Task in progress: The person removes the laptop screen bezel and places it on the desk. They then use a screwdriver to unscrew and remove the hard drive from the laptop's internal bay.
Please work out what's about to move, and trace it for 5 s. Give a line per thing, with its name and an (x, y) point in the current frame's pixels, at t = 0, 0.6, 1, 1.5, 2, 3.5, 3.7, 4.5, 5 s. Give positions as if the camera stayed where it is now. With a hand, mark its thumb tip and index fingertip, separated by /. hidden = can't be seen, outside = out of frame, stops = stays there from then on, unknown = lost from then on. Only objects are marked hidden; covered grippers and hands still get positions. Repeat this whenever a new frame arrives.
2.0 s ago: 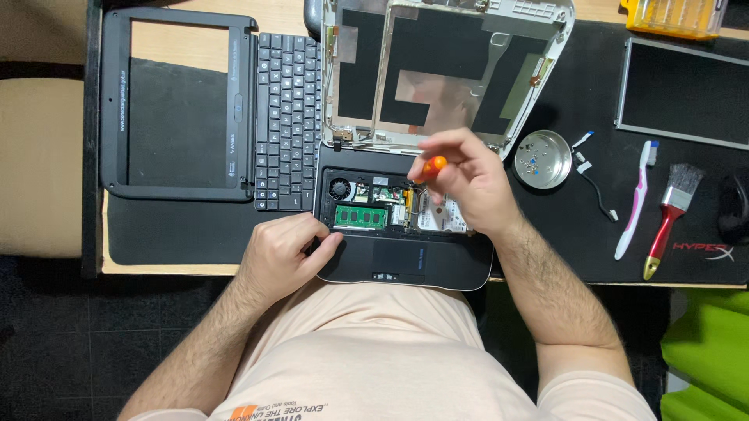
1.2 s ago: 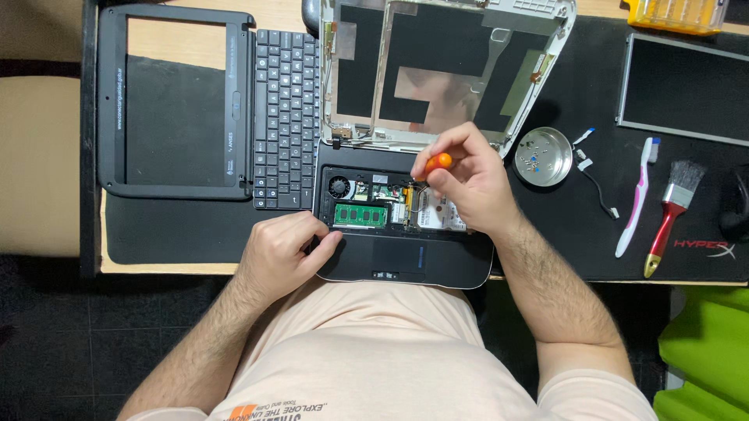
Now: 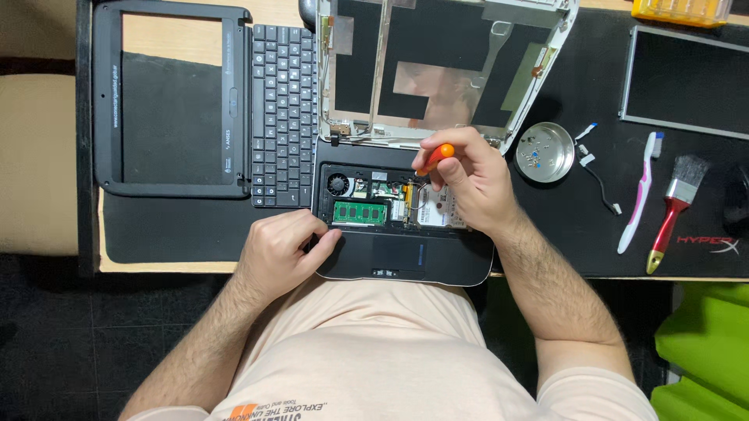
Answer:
orange-red screwdriver: (434, 160) (433, 161) (432, 162) (453, 159) (610, 124) (600, 134) (502, 175) (438, 214) (434, 216)
right hand: (444, 158)/(424, 143) (443, 161)/(423, 145) (440, 163)/(420, 149) (481, 153)/(452, 138) (568, 134)/(577, 126) (554, 141)/(587, 122) (481, 185)/(492, 165) (418, 219)/(426, 208) (415, 221)/(423, 211)

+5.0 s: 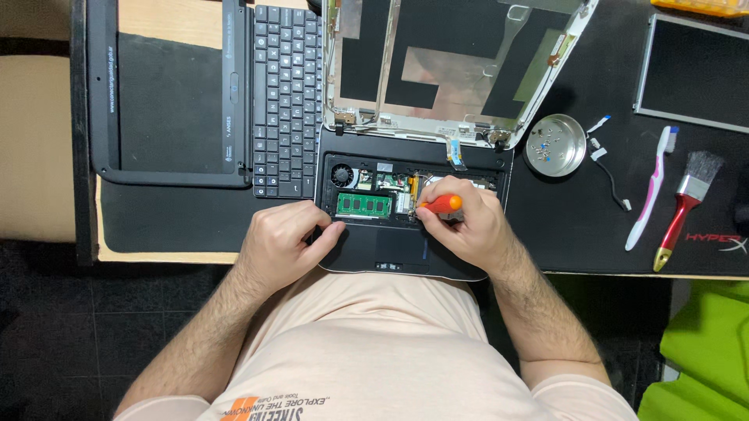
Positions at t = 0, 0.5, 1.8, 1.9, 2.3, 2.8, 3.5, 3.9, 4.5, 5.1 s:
left hand: (339, 220)/(325, 231) (338, 220)/(325, 231) (340, 221)/(325, 231) (340, 221)/(325, 230) (339, 221)/(325, 230) (345, 224)/(331, 231) (399, 278)/(398, 217) stops
right hand: (420, 211)/(429, 201) (422, 215)/(428, 201) (466, 207)/(434, 202) (464, 226)/(441, 198) (454, 242)/(445, 203) (457, 218)/(441, 206) (452, 236)/(440, 206) (446, 227)/(435, 198) (445, 204)/(428, 185) (451, 200)/(432, 180)

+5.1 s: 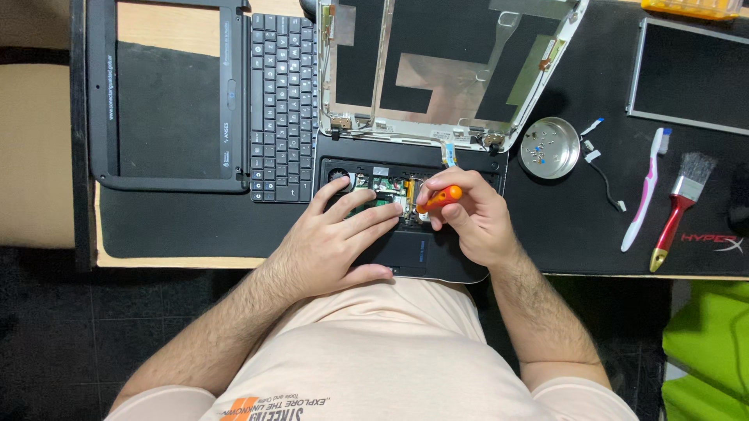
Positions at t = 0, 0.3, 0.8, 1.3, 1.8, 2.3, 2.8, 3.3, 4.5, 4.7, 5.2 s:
orange-red screwdriver: (438, 201) (433, 203) (431, 210) (434, 203) (437, 199) (439, 199) (496, 193) (622, 150) (443, 229) (430, 232) (426, 230)
right hand: (447, 203)/(428, 184) (441, 206)/(422, 186) (439, 217)/(419, 197) (446, 207)/(437, 189) (452, 200)/(443, 183) (453, 199)/(445, 182) (538, 192)/(514, 168) (588, 142)/(589, 145) (419, 208)/(422, 201) (422, 208)/(423, 198) (416, 204)/(420, 193)

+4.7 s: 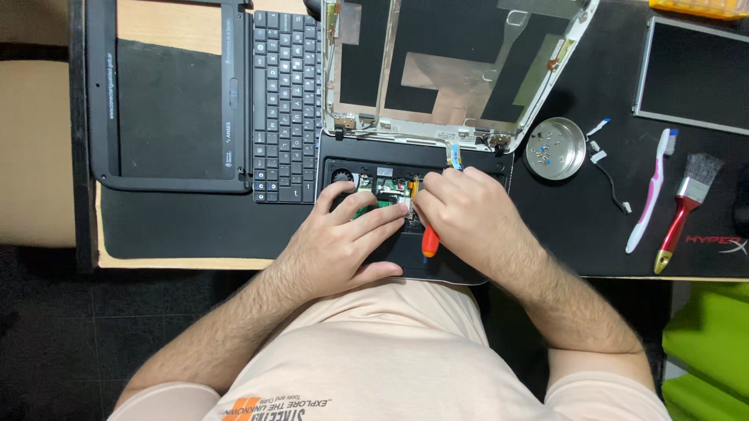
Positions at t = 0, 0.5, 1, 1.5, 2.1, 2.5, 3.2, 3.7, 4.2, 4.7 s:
orange-red screwdriver: (432, 233) (428, 231) (449, 231) (480, 236) (445, 229) (464, 237) (557, 243) (534, 242) (477, 185) (580, 208)
small wireless card: (404, 205) (404, 205) (404, 205) (404, 205) (402, 208) (422, 212) (525, 210) stops
left hand: (405, 272)/(399, 221) (405, 271)/(400, 222) (403, 272)/(400, 223) (396, 258)/(393, 229) (387, 245)/(379, 239) stops
right hand: (424, 209)/(425, 199) (418, 204)/(422, 193) (420, 206)/(426, 202) (442, 215)/(447, 202) (407, 216)/(409, 195) (421, 219)/(423, 200) (524, 219)/(536, 197) (498, 228)/(515, 218) (455, 192)/(481, 169) (560, 197)/(599, 196)

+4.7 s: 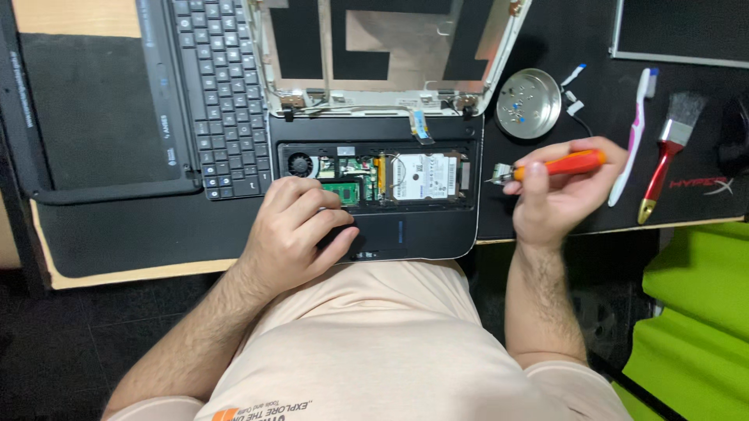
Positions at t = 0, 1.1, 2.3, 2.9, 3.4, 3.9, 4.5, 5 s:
orange-red screwdriver: (557, 166) (514, 194) (491, 198) (498, 192) (500, 201) (499, 189) (496, 196) (500, 187)
right hand: (535, 157)/(577, 151) (478, 187)/(521, 182) (486, 207)/(492, 171) (538, 192)/(505, 162) (527, 206)/(510, 189) (539, 179)/(501, 176) (525, 200)/(513, 182) (540, 177)/(497, 167)

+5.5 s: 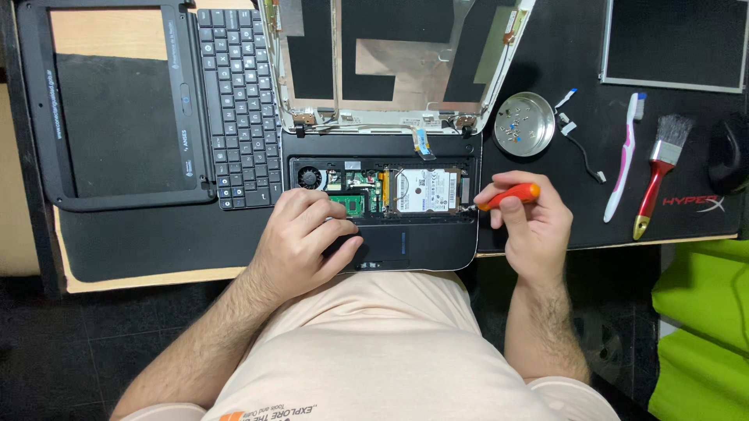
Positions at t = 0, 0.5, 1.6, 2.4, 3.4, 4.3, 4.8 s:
orange-red screwdriver: (504, 199) (585, 138) (599, 136) (510, 170) (501, 170) (497, 167) (503, 164)
right hand: (509, 195)/(497, 180) (534, 141)/(572, 129) (555, 123)/(566, 126) (487, 160)/(507, 161) (515, 177)/(513, 147) (534, 158)/(509, 155) (545, 161)/(520, 134)

